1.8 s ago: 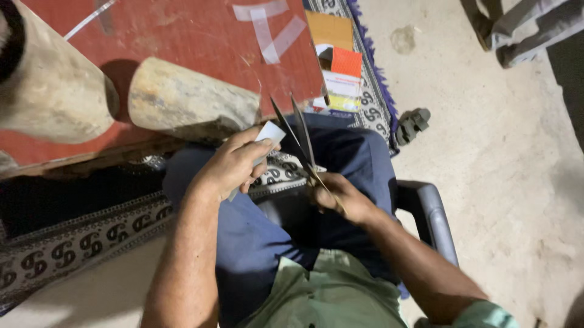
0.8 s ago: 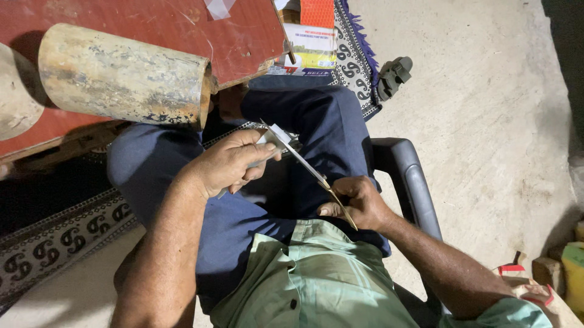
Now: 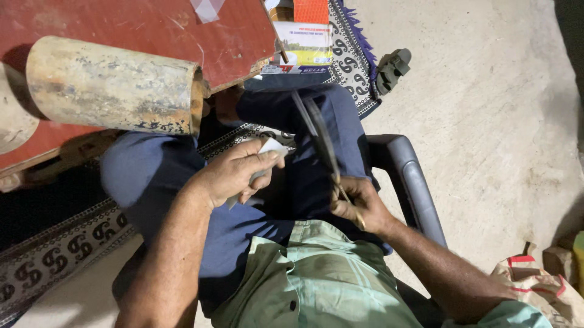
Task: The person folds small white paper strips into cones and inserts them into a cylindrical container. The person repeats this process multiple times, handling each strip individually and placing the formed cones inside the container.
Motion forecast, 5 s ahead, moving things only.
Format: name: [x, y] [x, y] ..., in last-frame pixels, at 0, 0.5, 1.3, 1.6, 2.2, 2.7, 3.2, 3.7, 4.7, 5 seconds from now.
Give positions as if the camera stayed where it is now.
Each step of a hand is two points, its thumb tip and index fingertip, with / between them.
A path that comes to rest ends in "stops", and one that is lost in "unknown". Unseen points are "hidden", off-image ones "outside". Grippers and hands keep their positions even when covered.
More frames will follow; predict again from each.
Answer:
brass-handled scissors: [331, 164] [268, 101] [198, 41] stops
stack of white translucent strips: [269, 153] [203, 145] [160, 122] [170, 127] [185, 98] [168, 28] [149, 11] stops
white translucent strip: hidden hidden hidden hidden [157, 133] [147, 134] [155, 135] [215, 146] [231, 177] [229, 173]
left hand: [273, 154]/[279, 167] [201, 120]/[208, 110] [142, 104]/[127, 106] [149, 110]/[151, 114] [149, 107]/[139, 100] [127, 108]/[127, 101] [148, 110]/[120, 90] [203, 116]/[200, 107] [207, 133]/[204, 131] [206, 135]/[202, 130]
right hand: [329, 212]/[337, 207] [273, 127]/[285, 130] [211, 126]/[204, 126] [191, 148]/[191, 149] [208, 117]/[211, 126] [183, 37]/[190, 35] [208, 69]/[209, 79] [217, 117]/[219, 121] [222, 127]/[216, 123] [220, 132]/[214, 122]

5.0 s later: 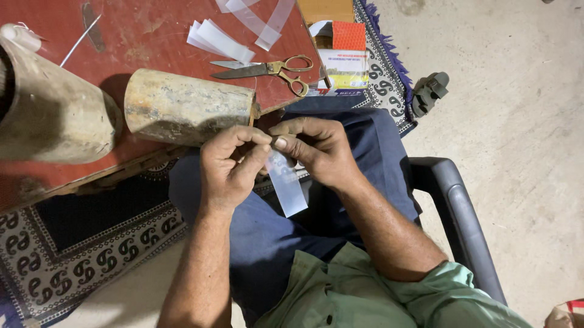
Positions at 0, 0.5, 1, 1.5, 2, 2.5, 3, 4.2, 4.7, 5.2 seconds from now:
white translucent strip: [286, 180] [290, 180] [289, 177] [282, 188] [254, 183] [264, 173] [276, 177] [295, 120] [294, 169] [292, 181]
left hand: [267, 145]/[265, 140] [273, 147]/[270, 135] [273, 140]/[272, 141] [270, 139]/[263, 138] [258, 137]/[269, 144] [261, 139]/[268, 154] [278, 151]/[275, 164] [269, 130]/[270, 112] [274, 135]/[274, 123] [274, 144]/[275, 137]
right hand: [280, 143]/[274, 134] [284, 140]/[280, 132] [284, 139]/[282, 141] [276, 143]/[281, 136] [277, 148]/[268, 136] [280, 147]/[279, 145] [287, 149]/[283, 146] [297, 124]/[304, 108] [286, 138]/[280, 125] [285, 141]/[278, 135]

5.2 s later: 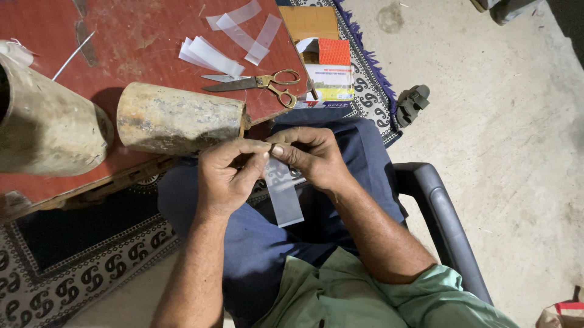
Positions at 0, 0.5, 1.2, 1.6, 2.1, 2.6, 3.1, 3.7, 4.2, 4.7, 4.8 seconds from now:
white translucent strip: [283, 190] [277, 184] [270, 182] [269, 168] [256, 195] [275, 188] [260, 146] [264, 155] [247, 175] [238, 166] [247, 158]
left hand: [266, 153]/[266, 147] [269, 155]/[265, 143] [270, 149]/[268, 149] [258, 136]/[253, 137] [271, 155]/[273, 159] [272, 157]/[272, 164] [250, 137]/[245, 137] [254, 152]/[256, 149] [233, 171]/[235, 168] [217, 161]/[218, 155] [209, 139]/[205, 139]
right hand: [275, 151]/[269, 145] [278, 151]/[274, 146] [277, 153]/[279, 145] [282, 146]/[282, 140] [278, 160]/[275, 155] [279, 157]/[276, 153] [280, 136]/[283, 134] [272, 165]/[272, 142] [248, 192]/[246, 160] [250, 177]/[245, 160] [252, 169]/[250, 153]

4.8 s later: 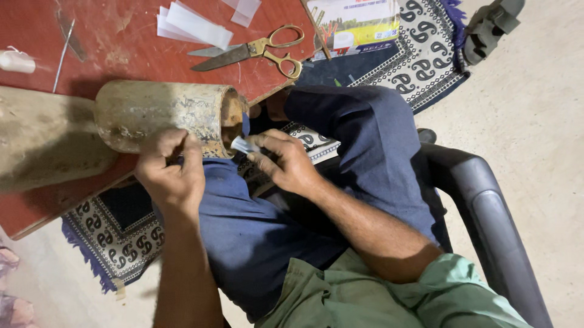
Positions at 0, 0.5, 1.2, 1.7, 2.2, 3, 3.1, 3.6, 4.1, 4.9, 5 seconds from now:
weathered cylindrical container: [170, 117] [167, 116] [187, 97] [182, 97] [184, 93] [184, 93] [185, 92] [188, 90] stops
white translucent strip: [243, 146] [254, 144] [261, 134] [244, 119] [234, 109] [235, 108] [235, 108] [235, 103] stops
left hand: [192, 135]/[186, 136] [230, 90]/[232, 86] [242, 105]/[246, 102] [236, 107]/[222, 88] [230, 93]/[223, 79] [232, 91]/[222, 75] [231, 90]/[222, 74] [226, 87]/[222, 73] stops
right hand: [251, 158]/[246, 140] [260, 154]/[258, 141] [265, 145]/[264, 131] [245, 125]/[243, 114] [240, 124]/[234, 113] [242, 117]/[237, 106] [246, 122]/[245, 114] [246, 120]/[246, 113] [241, 122]/[237, 107] [240, 123]/[240, 101] [242, 121]/[246, 105]

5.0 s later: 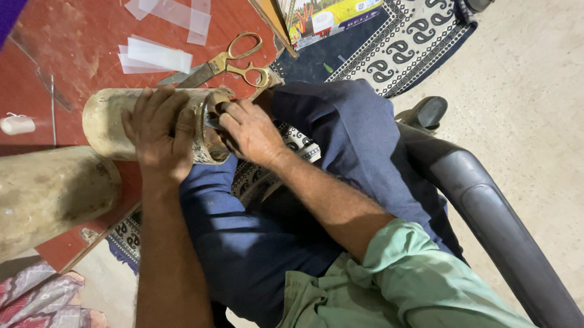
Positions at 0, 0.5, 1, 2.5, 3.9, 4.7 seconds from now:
left hand: [191, 111]/[184, 97] [192, 117]/[184, 101] [193, 125]/[185, 108] [120, 112]/[129, 116] [158, 215]/[161, 204] [186, 201]/[181, 189]
right hand: [222, 137]/[222, 121] [227, 137]/[231, 131] [223, 137]/[222, 128] [225, 142]/[221, 129] [195, 65]/[190, 39] [179, 53]/[184, 44]

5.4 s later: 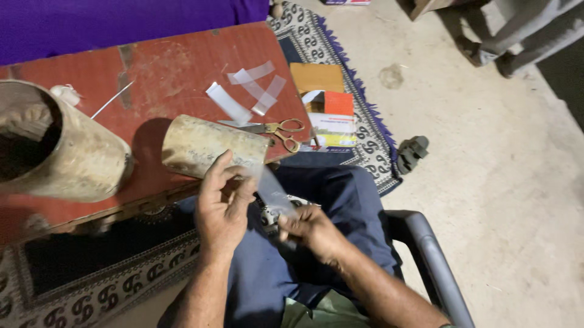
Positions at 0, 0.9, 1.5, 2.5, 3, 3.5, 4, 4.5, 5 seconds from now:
white translucent strip: [272, 191] [288, 253] [296, 258] [297, 254] [283, 235] [276, 262] [295, 246] [278, 199] [314, 204]
left hand: [251, 183]/[234, 158] [281, 213]/[285, 210] [295, 230]/[294, 214] [296, 220]/[292, 216] [286, 208]/[282, 205] [299, 224]/[298, 225] [302, 229]/[297, 225] [281, 203]/[278, 202] [320, 246]/[320, 229]
right hand: [280, 219]/[284, 239] [299, 216]/[294, 207] [306, 226]/[305, 218] [299, 225]/[303, 213] [318, 204]/[316, 200] [305, 232]/[304, 226] [306, 226]/[306, 222] [308, 217]/[307, 210] [318, 198]/[322, 187]

